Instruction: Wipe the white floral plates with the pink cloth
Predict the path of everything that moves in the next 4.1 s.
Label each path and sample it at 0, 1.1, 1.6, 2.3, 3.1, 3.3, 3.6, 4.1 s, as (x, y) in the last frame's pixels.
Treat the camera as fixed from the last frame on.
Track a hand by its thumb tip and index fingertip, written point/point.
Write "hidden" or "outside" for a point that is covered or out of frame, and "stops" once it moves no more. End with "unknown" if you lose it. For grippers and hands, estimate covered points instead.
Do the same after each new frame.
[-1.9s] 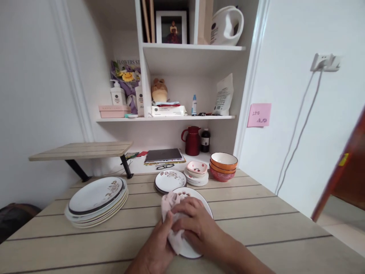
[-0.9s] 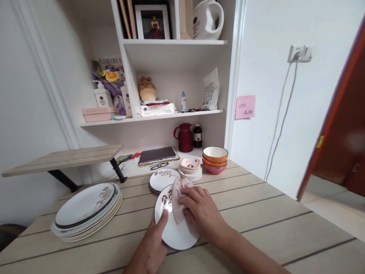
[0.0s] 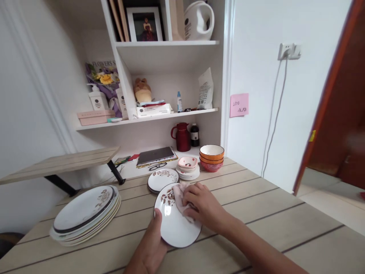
white floral plate: (178, 215) (179, 217) (180, 213) (167, 206) (168, 209) (164, 206) (180, 218) (165, 207)
pink cloth: (182, 199) (183, 194) (163, 215) (176, 207) (178, 199) (173, 210) (165, 214) (178, 207)
left hand: (161, 207)/(171, 201) (158, 208)/(172, 201) (154, 207)/(174, 199) (147, 204)/(162, 193) (148, 204)/(163, 192) (143, 204)/(161, 192) (157, 205)/(175, 200) (146, 204)/(163, 192)
right hand: (187, 211)/(185, 207) (188, 204)/(186, 204) (173, 252)/(170, 242) (182, 222)/(184, 223) (184, 208)/(178, 204) (181, 222)/(177, 220) (173, 232)/(163, 223) (184, 220)/(180, 215)

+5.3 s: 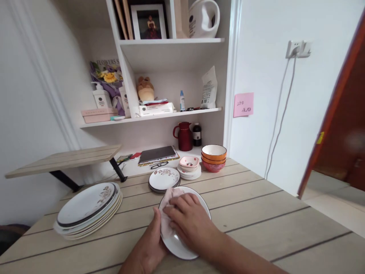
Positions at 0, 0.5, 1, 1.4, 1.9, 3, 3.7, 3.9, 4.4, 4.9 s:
white floral plate: (185, 222) (169, 208) (178, 216) (169, 207) (176, 215) (159, 206) (170, 210) (171, 209) (178, 207) (176, 210)
pink cloth: (168, 209) (177, 215) (177, 197) (170, 227) (177, 201) (174, 217) (165, 217) (172, 210) (199, 193) (197, 187)
left hand: (161, 207)/(179, 202) (150, 203)/(166, 192) (155, 206)/(172, 197) (148, 204)/(168, 196) (154, 205)/(171, 196) (144, 203)/(159, 194) (150, 203)/(166, 196) (152, 202)/(171, 200) (155, 201)/(159, 191) (162, 204)/(162, 193)
right hand: (172, 224)/(165, 213) (181, 220)/(179, 218) (180, 205)/(175, 200) (174, 233)/(172, 230) (181, 206)/(176, 202) (179, 225)/(174, 221) (175, 245)/(161, 224) (178, 225)/(169, 220) (189, 195)/(185, 189) (196, 183)/(190, 186)

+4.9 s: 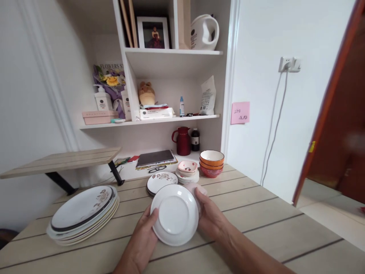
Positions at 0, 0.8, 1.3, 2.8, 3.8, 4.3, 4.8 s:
white floral plate: (175, 215) (173, 215) (190, 219) (180, 221) (179, 221) (182, 219) (183, 222)
pink cloth: (196, 192) (181, 196) (168, 223) (186, 205) (205, 227) (187, 191) (173, 199)
left hand: (161, 209)/(161, 198) (165, 211)/(163, 199) (176, 219)/(174, 203) (165, 211)/(171, 207) (168, 213)/(170, 207) (172, 215)/(171, 202) (173, 218)/(174, 206)
right hand: (195, 188)/(189, 191) (188, 203)/(179, 193) (174, 231)/(159, 221) (190, 202)/(185, 199) (212, 225)/(203, 231) (193, 197)/(184, 188) (180, 214)/(167, 202)

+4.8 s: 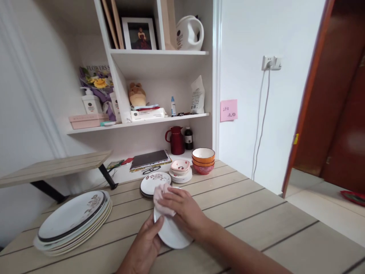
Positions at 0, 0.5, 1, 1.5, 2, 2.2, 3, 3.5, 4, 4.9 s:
white floral plate: (174, 221) (152, 202) (165, 203) (175, 215) (175, 211) (174, 208) (172, 205) (165, 215) (169, 208) (167, 204)
pink cloth: (164, 199) (172, 209) (165, 244) (200, 175) (172, 211) (171, 209) (167, 204) (158, 209) (176, 214) (175, 220)
left hand: (164, 218)/(166, 206) (148, 209)/(143, 197) (157, 213)/(159, 203) (174, 235)/(183, 225) (173, 237)/(182, 232) (171, 236)/(178, 230) (154, 216)/(148, 195) (167, 221)/(162, 199) (183, 242)/(178, 209) (173, 228)/(180, 213)
right hand: (171, 213)/(158, 202) (174, 218)/(168, 207) (162, 237)/(157, 238) (206, 172)/(204, 165) (194, 180)/(188, 177) (190, 183)/(179, 186) (182, 195)/(174, 198) (179, 198)/(167, 203) (183, 193)/(170, 201) (180, 196)/(168, 203)

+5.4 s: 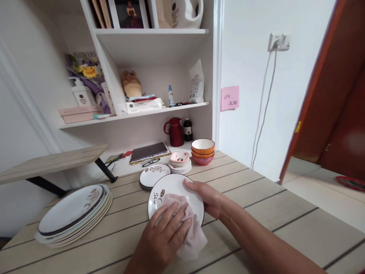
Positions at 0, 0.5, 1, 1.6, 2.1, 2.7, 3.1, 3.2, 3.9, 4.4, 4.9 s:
white floral plate: (176, 205) (163, 201) (165, 200) (176, 208) (165, 202) (164, 203) (182, 212) (175, 206) (184, 205) (175, 197) (171, 211)
pink cloth: (186, 227) (177, 216) (175, 216) (186, 226) (178, 216) (175, 215) (190, 230) (182, 224) (182, 223) (167, 207) (159, 208)
left hand: (182, 234)/(192, 222) (175, 224)/(182, 210) (172, 226)/(179, 211) (182, 237)/(191, 223) (178, 228)/(185, 214) (175, 225)/(180, 210) (184, 237)/(194, 224) (180, 231)/(187, 217) (177, 230)/(186, 218) (162, 213)/(169, 199) (151, 218)/(164, 201)
right hand: (184, 180)/(176, 190) (178, 187)/(166, 198) (183, 182)/(172, 187) (185, 181)/(177, 185) (180, 183)/(173, 186) (177, 190)/(168, 197) (185, 186)/(176, 184) (184, 187)/(174, 184) (187, 181)/(179, 181) (181, 188)/(176, 188) (178, 194)/(173, 197)

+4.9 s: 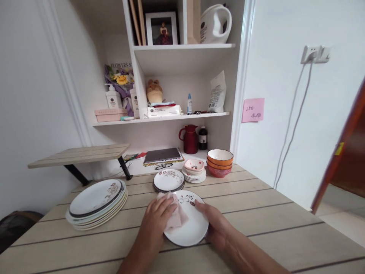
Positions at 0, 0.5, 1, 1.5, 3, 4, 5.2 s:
white floral plate: (185, 218) (188, 203) (182, 212) (188, 221) (188, 224) (188, 222) (186, 221)
pink cloth: (173, 212) (175, 195) (171, 206) (178, 213) (196, 233) (177, 206) (187, 235)
left hand: (165, 220)/(179, 206) (158, 204)/(151, 186) (168, 210)/(178, 197) (185, 228)/(186, 207) (176, 211)/(188, 206) (168, 207)/(184, 205) (168, 206)/(186, 206)
right hand: (193, 202)/(187, 204) (197, 197)/(190, 196) (191, 202)/(185, 201) (190, 215)/(182, 193) (203, 238)/(193, 228) (183, 214)/(175, 206) (187, 238)/(179, 230)

